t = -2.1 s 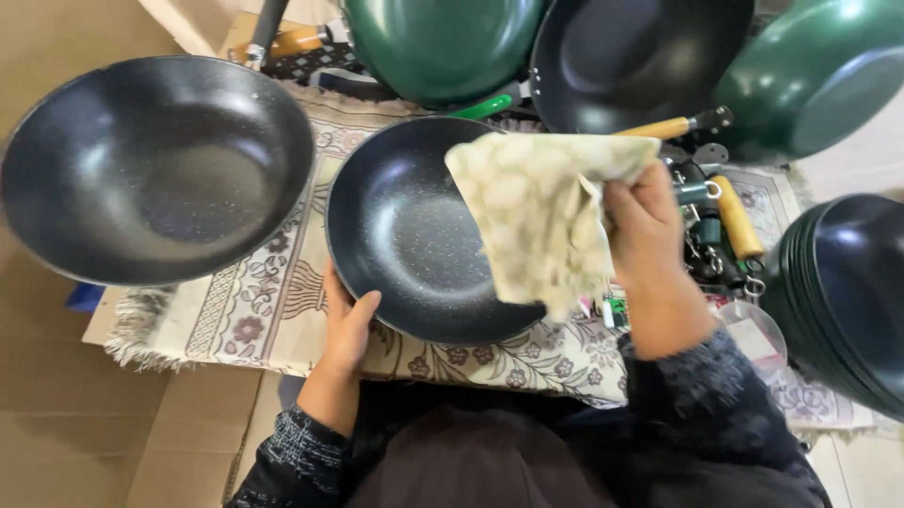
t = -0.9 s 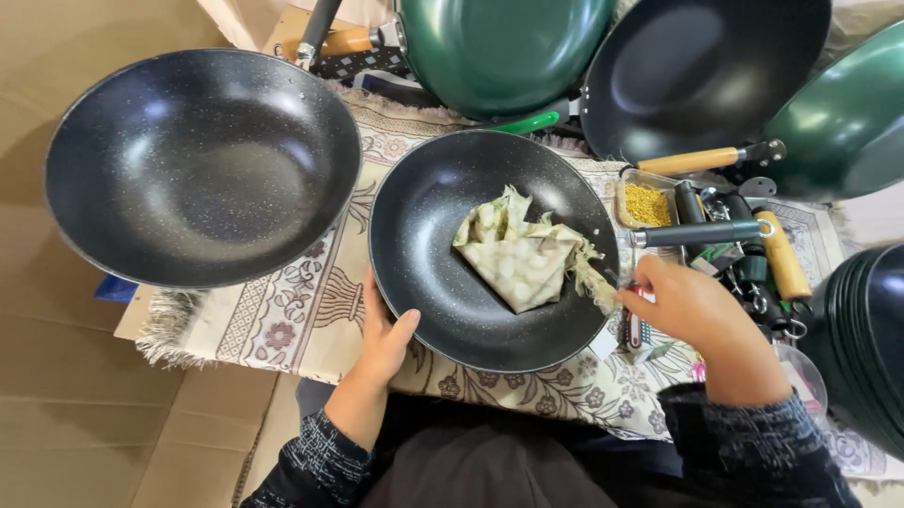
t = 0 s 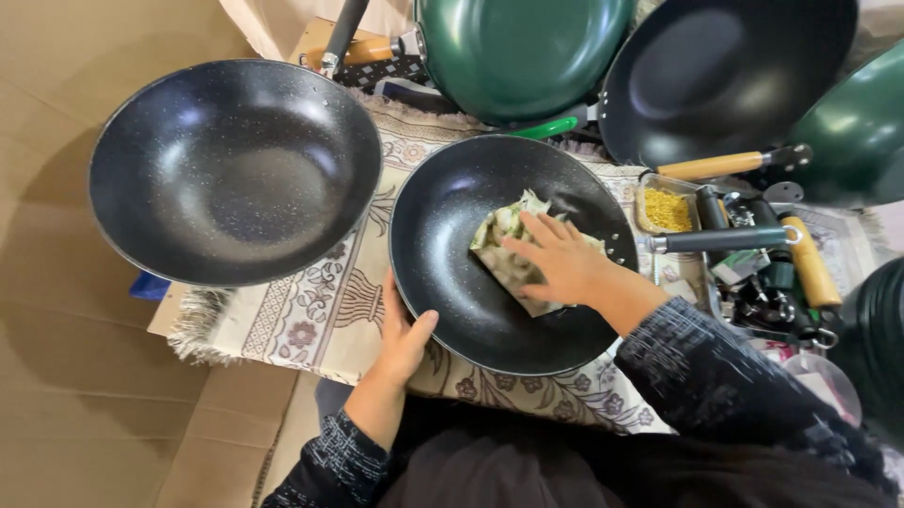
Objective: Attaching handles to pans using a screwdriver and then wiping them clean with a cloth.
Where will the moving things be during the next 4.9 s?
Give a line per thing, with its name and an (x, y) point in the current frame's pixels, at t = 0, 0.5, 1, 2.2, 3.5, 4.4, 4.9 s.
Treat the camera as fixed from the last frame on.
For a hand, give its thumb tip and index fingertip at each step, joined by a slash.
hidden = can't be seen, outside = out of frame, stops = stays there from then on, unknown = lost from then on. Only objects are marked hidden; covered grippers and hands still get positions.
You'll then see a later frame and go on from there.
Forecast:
pale patterned wiping cloth: (520, 251) (484, 222) (473, 314) (528, 321) (493, 331) (450, 281) (550, 266)
right hand: (522, 290)/(504, 242) (450, 251)/(449, 207) (463, 341)/(439, 310) (512, 352)/(494, 327) (477, 357)/(449, 324) (437, 313)/(416, 268) (526, 303)/(514, 263)

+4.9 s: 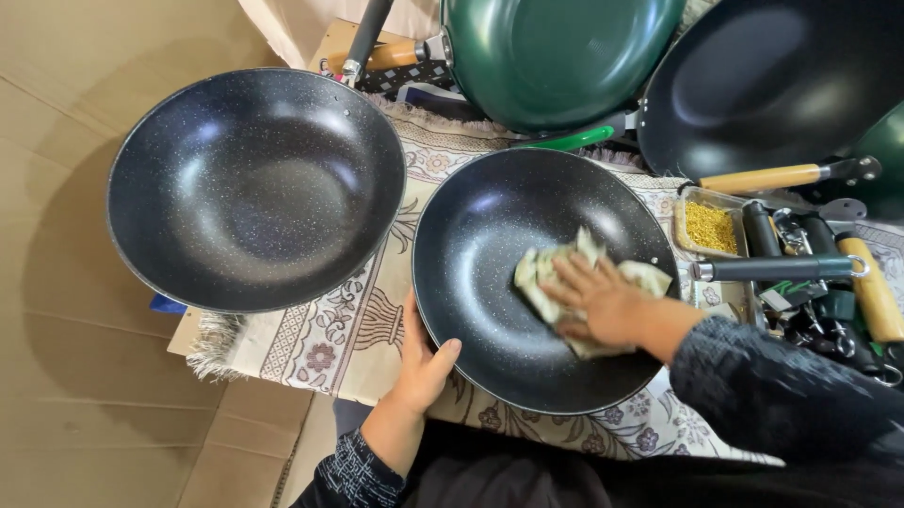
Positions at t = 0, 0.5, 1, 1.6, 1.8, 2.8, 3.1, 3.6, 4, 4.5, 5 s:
pale patterned wiping cloth: (579, 292) (467, 218) (551, 386) (538, 243) (474, 265) (558, 309) (516, 277) (517, 239) (455, 291) (569, 229) (465, 317)
right hand: (553, 332)/(541, 285) (434, 255)/(438, 201) (535, 403)/(511, 372) (507, 277)/(499, 230) (443, 299)/(433, 248) (556, 298)/(547, 270) (521, 288)/(520, 255) (507, 280)/(492, 242) (463, 310)/(431, 273) (564, 263)/(546, 227) (470, 356)/(441, 314)

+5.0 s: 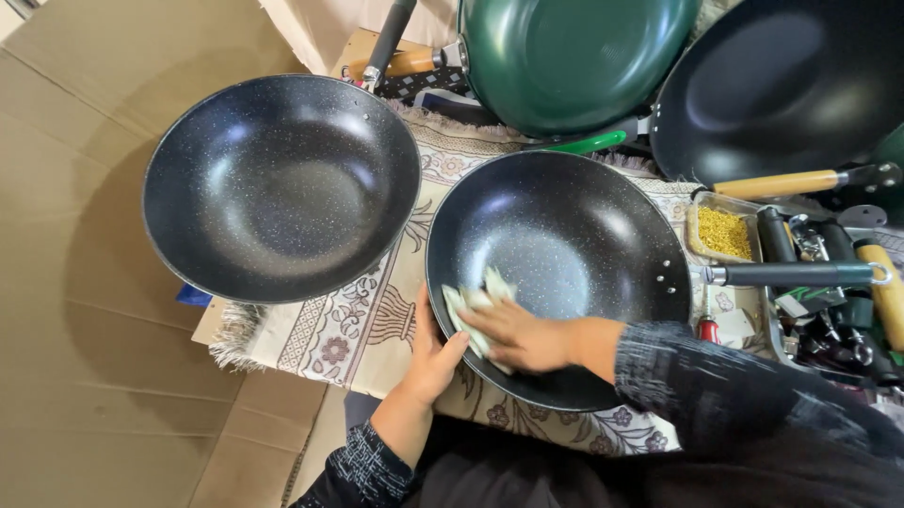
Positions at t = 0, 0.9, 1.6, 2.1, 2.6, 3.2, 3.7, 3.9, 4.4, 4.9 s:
pale patterned wiping cloth: (479, 316) (478, 193) (591, 293) (468, 285) (592, 284) (454, 223) (565, 355) (602, 267) (472, 215) (557, 351)
right hand: (483, 354)/(455, 313) (461, 237)/(456, 193) (590, 335)/(570, 292) (464, 327)/(448, 277) (586, 323)/(574, 281) (441, 266)/(444, 217) (570, 386)/(551, 358) (595, 306)/(582, 265) (452, 253)/(455, 211) (569, 388)/(543, 353)

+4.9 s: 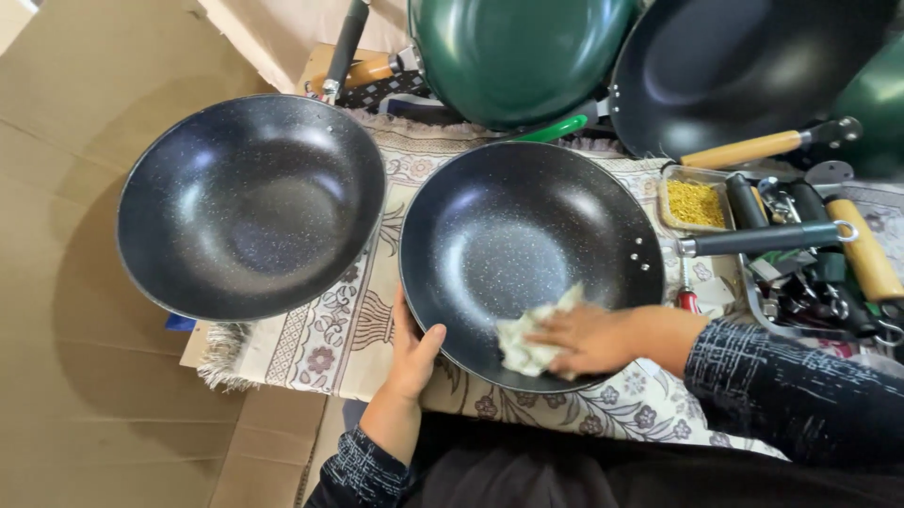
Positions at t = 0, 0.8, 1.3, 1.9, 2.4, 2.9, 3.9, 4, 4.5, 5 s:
pale patterned wiping cloth: (537, 336) (539, 382) (731, 234) (784, 243) (792, 235) (743, 239) (768, 229) (737, 226) (793, 228) (750, 215)
right hand: (550, 370)/(525, 340) (567, 417)/(526, 375) (699, 256)/(712, 228) (751, 224)/(757, 251) (791, 223)/(797, 230) (726, 237)/(733, 228) (768, 219)/(760, 230) (721, 232)/(709, 230) (776, 213)/(836, 212) (724, 218)/(793, 224)

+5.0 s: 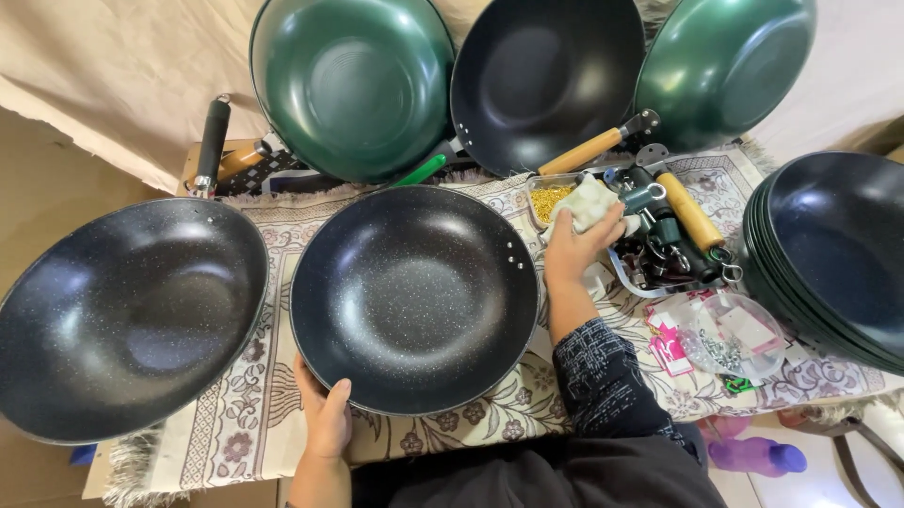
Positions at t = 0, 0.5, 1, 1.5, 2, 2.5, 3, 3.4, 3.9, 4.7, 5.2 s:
pale patterned wiping cloth: (586, 206) (586, 197) (568, 270) (540, 316) (577, 351) (591, 307) (608, 346) (551, 256) (526, 198) (496, 451) (452, 330)
wok with speckled black inside, green outside and dark handle: (414, 301) (411, 296) (412, 300) (425, 323) (473, 415) (525, 428) (512, 415) (472, 335) (447, 224) (405, 326) (444, 314)
left hand: (345, 380)/(308, 341) (347, 380)/(307, 342) (358, 389)/(302, 358) (337, 436)/(315, 392) (327, 403)/(320, 368) (390, 477)/(369, 407) (400, 501)/(368, 418) (352, 406)/(340, 355) (349, 265)/(322, 244) (252, 282)/(207, 265) (324, 260)/(307, 245)
right hand: (567, 213)/(621, 205) (576, 191)/(574, 197) (550, 273)/(571, 259) (537, 342)/(552, 308) (588, 370)/(582, 340) (599, 331)/(602, 295) (621, 363)/(614, 333) (577, 266)/(564, 241) (564, 194)/(547, 197) (520, 445)/(508, 413) (464, 349)/(502, 337)

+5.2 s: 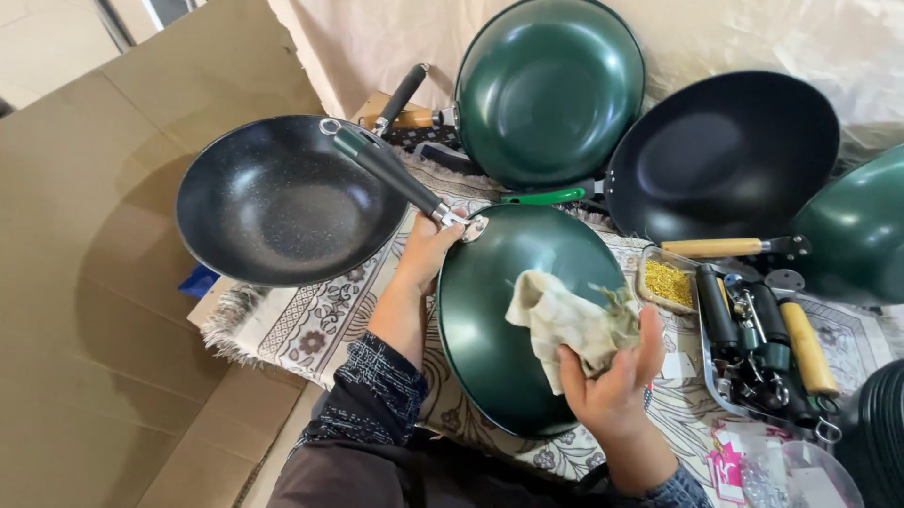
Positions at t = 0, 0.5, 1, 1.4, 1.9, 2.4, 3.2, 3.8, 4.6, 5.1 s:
pale patterned wiping cloth: (572, 325) (520, 246) (632, 267) (518, 309) (571, 191) (565, 294) (593, 197) (533, 315) (607, 230) (541, 319)
wok with speckled black inside, green outside and dark handle: (534, 319) (534, 310) (532, 310) (531, 275) (524, 275) (530, 274) stops
left hand: (460, 225)/(449, 206) (464, 224)/(437, 208) (457, 223)/(440, 212) (440, 213)/(428, 208) (440, 220)/(420, 204) (440, 220)/(421, 208) (442, 229)/(426, 211) (439, 218)/(427, 213) (441, 229)/(423, 210) (440, 218)/(427, 206)
right hand: (566, 348)/(627, 347) (489, 287)/(480, 248) (634, 273)/(633, 257) (473, 350)/(467, 318) (565, 188)/(567, 172) (538, 332)/(557, 299) (583, 184)/(585, 173) (488, 363)/(499, 321) (601, 216)/(602, 193) (501, 367)/(507, 332)

